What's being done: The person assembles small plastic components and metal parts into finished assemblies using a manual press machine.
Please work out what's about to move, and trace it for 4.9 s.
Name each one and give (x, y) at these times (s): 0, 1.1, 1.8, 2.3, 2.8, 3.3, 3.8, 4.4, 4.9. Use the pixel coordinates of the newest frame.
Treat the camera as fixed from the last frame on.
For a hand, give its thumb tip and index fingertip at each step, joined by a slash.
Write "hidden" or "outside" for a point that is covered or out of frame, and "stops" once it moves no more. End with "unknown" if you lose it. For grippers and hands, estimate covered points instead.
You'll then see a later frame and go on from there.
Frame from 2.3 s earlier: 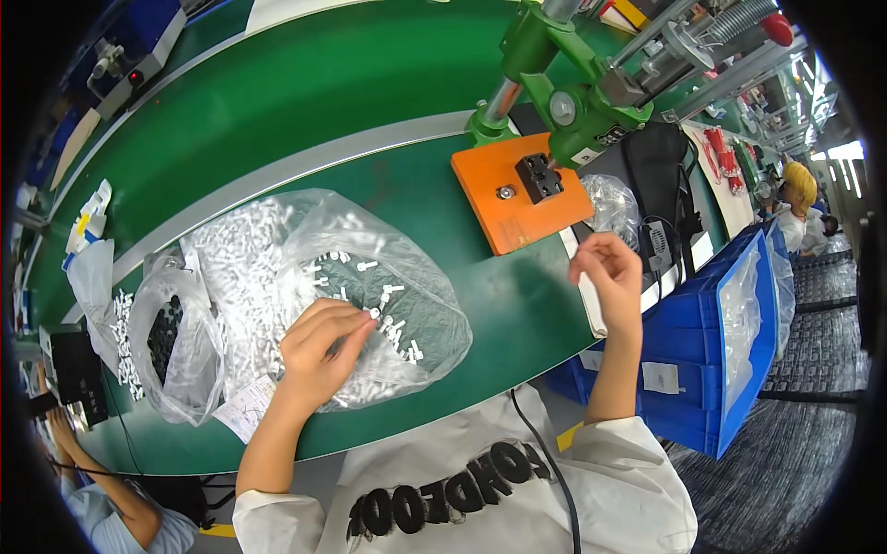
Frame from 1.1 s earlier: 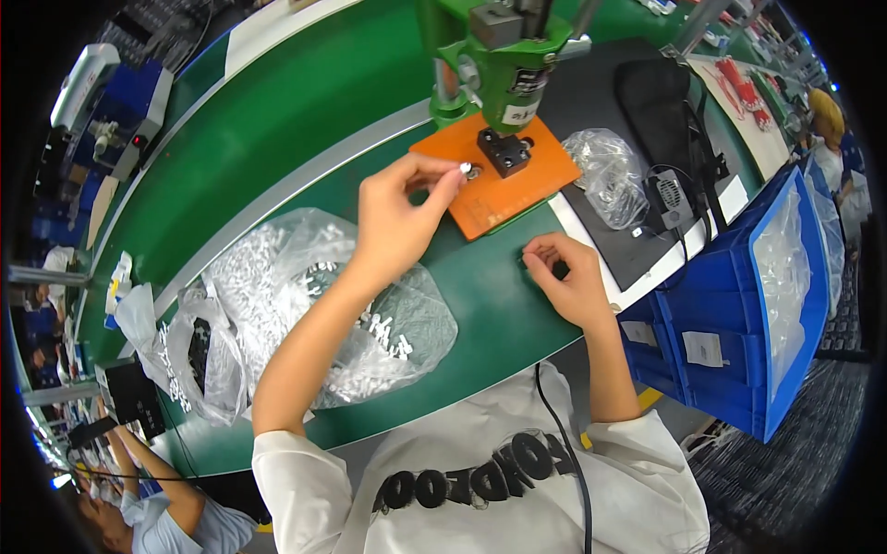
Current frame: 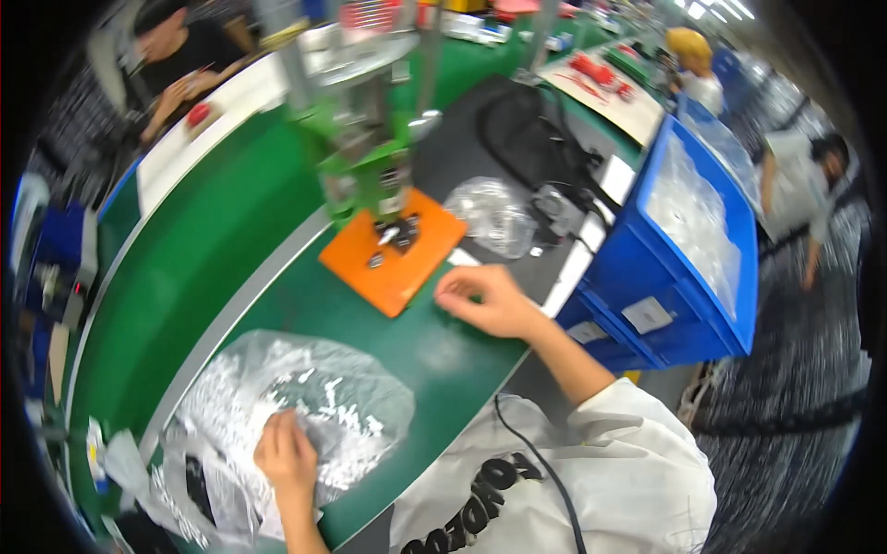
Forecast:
small white plastic stem: (389, 235) (389, 235) (389, 235) (389, 235) (403, 231) (246, 446) (197, 542) hidden hidden
metal press lever with red knob: hidden (527, 125) (496, 184) (507, 64) hidden hidden hidden hidden (423, 29)
left hand: (289, 426)/(289, 412) (301, 432)/(301, 424) (313, 434)/(319, 429) (356, 320)/(360, 306) (400, 234)/(399, 228) (224, 447)/(209, 439) (201, 546)/(200, 547) (211, 451)/(203, 449) (370, 416)/(369, 398)
right hand: (442, 302)/(440, 296) (611, 104)/(630, 131) (554, 235)/(552, 259) outside (531, 215)/(529, 179) (457, 322)/(454, 322) (437, 322)/(435, 322) (434, 320)/(427, 320) (427, 342)/(414, 341)

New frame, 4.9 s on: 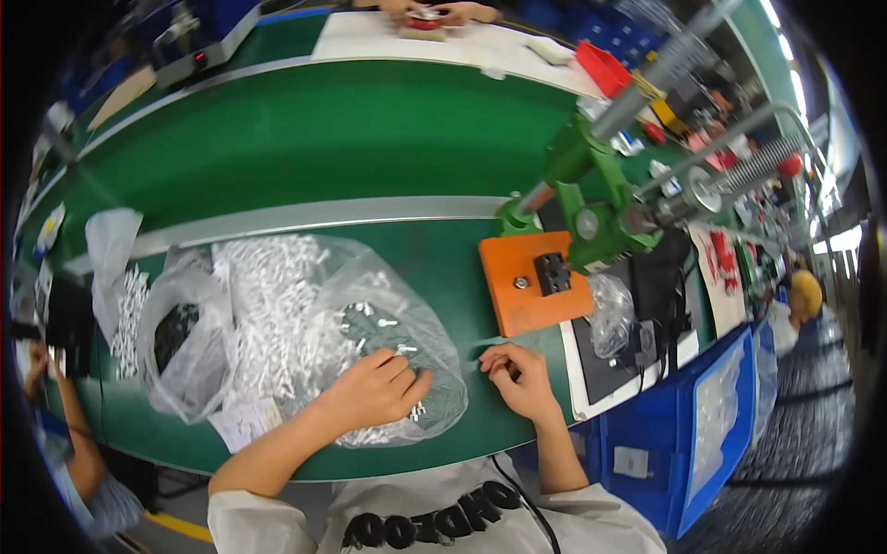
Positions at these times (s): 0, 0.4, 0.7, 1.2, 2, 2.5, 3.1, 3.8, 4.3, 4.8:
left hand: (407, 393)/(421, 379) (417, 388)/(422, 379) (421, 388)/(415, 384) (424, 391)/(428, 379) (420, 389)/(423, 383) (416, 386)/(423, 376) (400, 351)/(408, 330) (400, 354)/(412, 345) (390, 354)/(409, 342) (393, 355)/(416, 338)
right hand: (494, 367)/(485, 359) (474, 359)/(467, 352) (437, 359)/(433, 354) (432, 351)/(423, 352) (441, 366)/(440, 368) (468, 394)/(455, 400) (490, 384)/(475, 385) (527, 373)/(519, 368) (604, 328)/(605, 320) (603, 327)/(605, 326)

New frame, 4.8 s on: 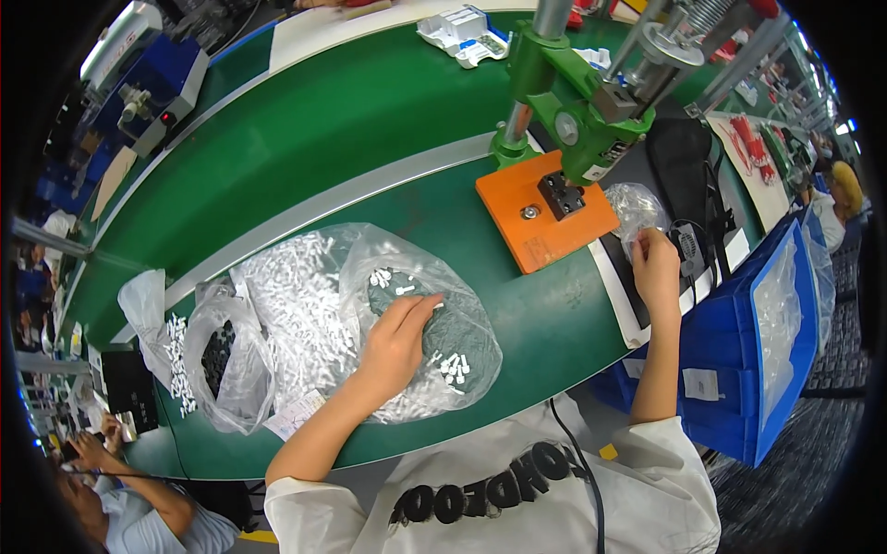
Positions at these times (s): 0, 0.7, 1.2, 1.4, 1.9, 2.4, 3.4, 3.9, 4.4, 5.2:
left hand: (421, 321)/(437, 297) (442, 316)/(444, 296) (460, 332)/(465, 305) (480, 324)/(488, 296) (454, 319)/(461, 300) (466, 338)/(468, 322) (430, 305)/(422, 289) stops
right hand: (638, 240)/(640, 238) (644, 230)/(643, 226) (433, 352)/(416, 351) (323, 387)/(300, 380) (238, 354)/(234, 349) (236, 368)/(228, 373) (445, 295)/(439, 278) (445, 298)/(444, 280) (445, 298)/(451, 288) (447, 296)/(456, 282)

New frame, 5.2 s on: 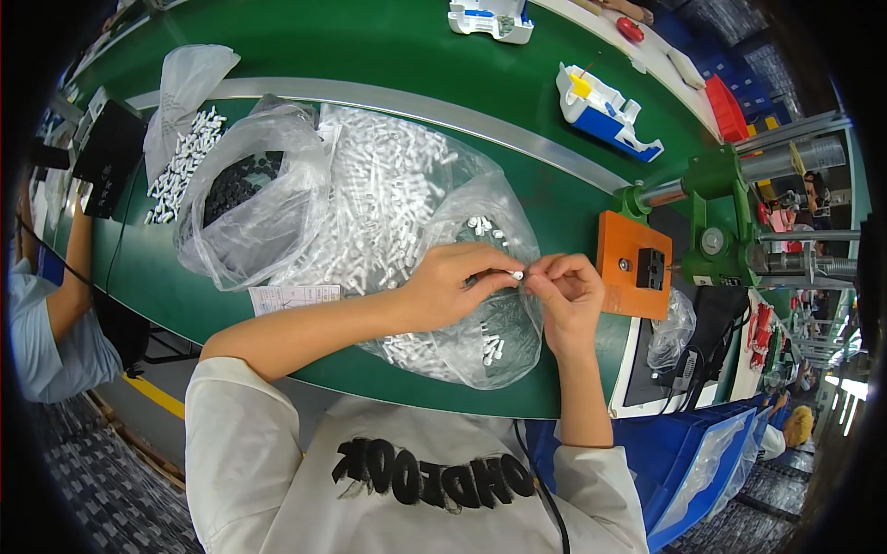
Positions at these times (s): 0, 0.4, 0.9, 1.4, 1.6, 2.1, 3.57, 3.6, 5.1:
small white plastic stem: (516, 274) (514, 276) (506, 275) (509, 280) (509, 279) (513, 281) (513, 285) (513, 289) (561, 276)
left hand: (510, 282)/(519, 268) (512, 287)/(519, 273) (499, 285)/(506, 270) (503, 288)/(509, 273) (505, 291)/(511, 275) (508, 293)/(517, 278) (509, 294)/(513, 282) (507, 295)/(510, 283) (528, 272)/(538, 263)
right hand: (532, 282)/(549, 277) (625, 331)/(639, 328) (664, 347)/(663, 343) (661, 332)/(662, 334) (662, 329)/(666, 331) (651, 353)/(658, 349) (527, 308)/(535, 282) (528, 308)/(535, 283) (586, 373)/(587, 365)

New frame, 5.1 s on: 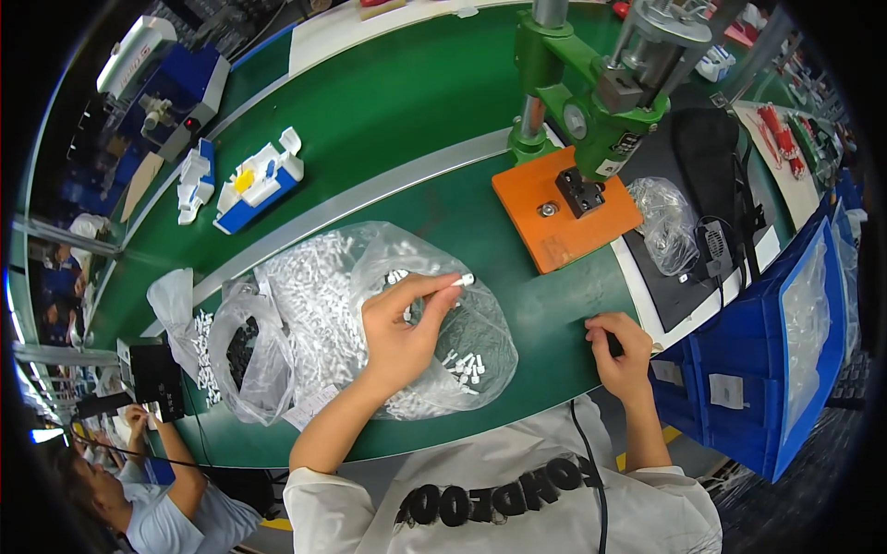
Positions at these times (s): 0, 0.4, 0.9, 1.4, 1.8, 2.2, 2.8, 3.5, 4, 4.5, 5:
small white plastic stem: (463, 280) (533, 225) (574, 190) (564, 179) (572, 192) stops
metal press lever with red knob: (697, 48) (697, 48) (697, 48) (697, 48) (697, 48) (697, 48) (723, 45) (747, 43) (756, 136) (703, 189) (693, 190)
left hand: (448, 291)/(451, 277) (514, 235)/(518, 220) (554, 201)/(556, 193) (553, 215)/(557, 205) (474, 237)/(476, 229) (384, 314)/(384, 313) (374, 317)/(372, 318) (363, 319)/(361, 324) (367, 321)/(364, 322) (385, 328)/(381, 330) (388, 327)/(384, 327)
right hand: (598, 328)/(592, 322) (602, 324)/(595, 321) (597, 331)/(591, 323) (595, 329)/(591, 320) (593, 328)/(588, 322) (629, 288)/(621, 283) unknown

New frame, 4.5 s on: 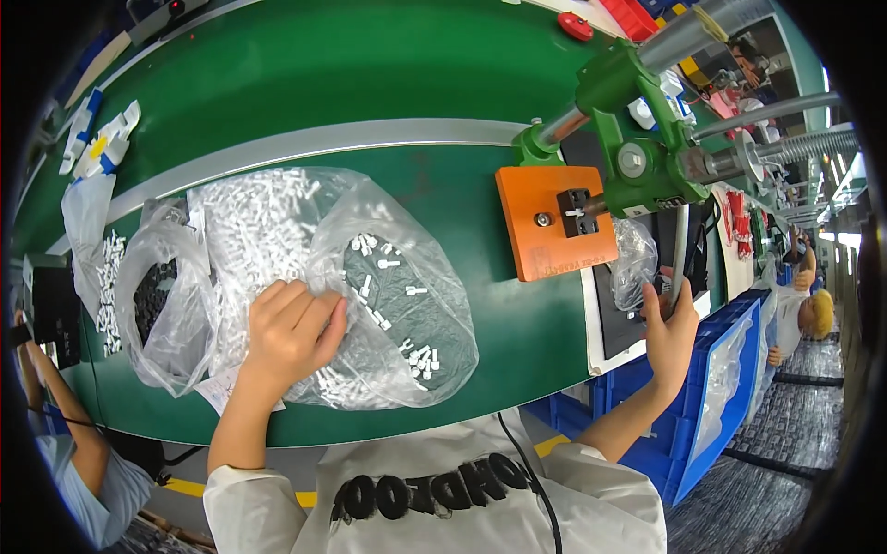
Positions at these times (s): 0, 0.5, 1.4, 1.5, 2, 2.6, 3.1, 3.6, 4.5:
small white plastic stem: (575, 213) (575, 213) (575, 213) (575, 213) (575, 213) (575, 213) (577, 208) (321, 251) hidden
metal press lever with red knob: (681, 249) (674, 248) (787, 172) (784, 163) (791, 169) (791, 169) (791, 169) (791, 169) hidden
left hand: (335, 300)/(333, 303) (337, 299)/(335, 299) (342, 302)/(345, 296) (339, 304)/(343, 297) (349, 317)/(357, 309) (508, 239)/(532, 223) (555, 207)/(561, 197) (298, 267)/(310, 253) (120, 342)/(113, 333)
right hand: (650, 285)/(663, 273) (671, 302)/(678, 288) unknown

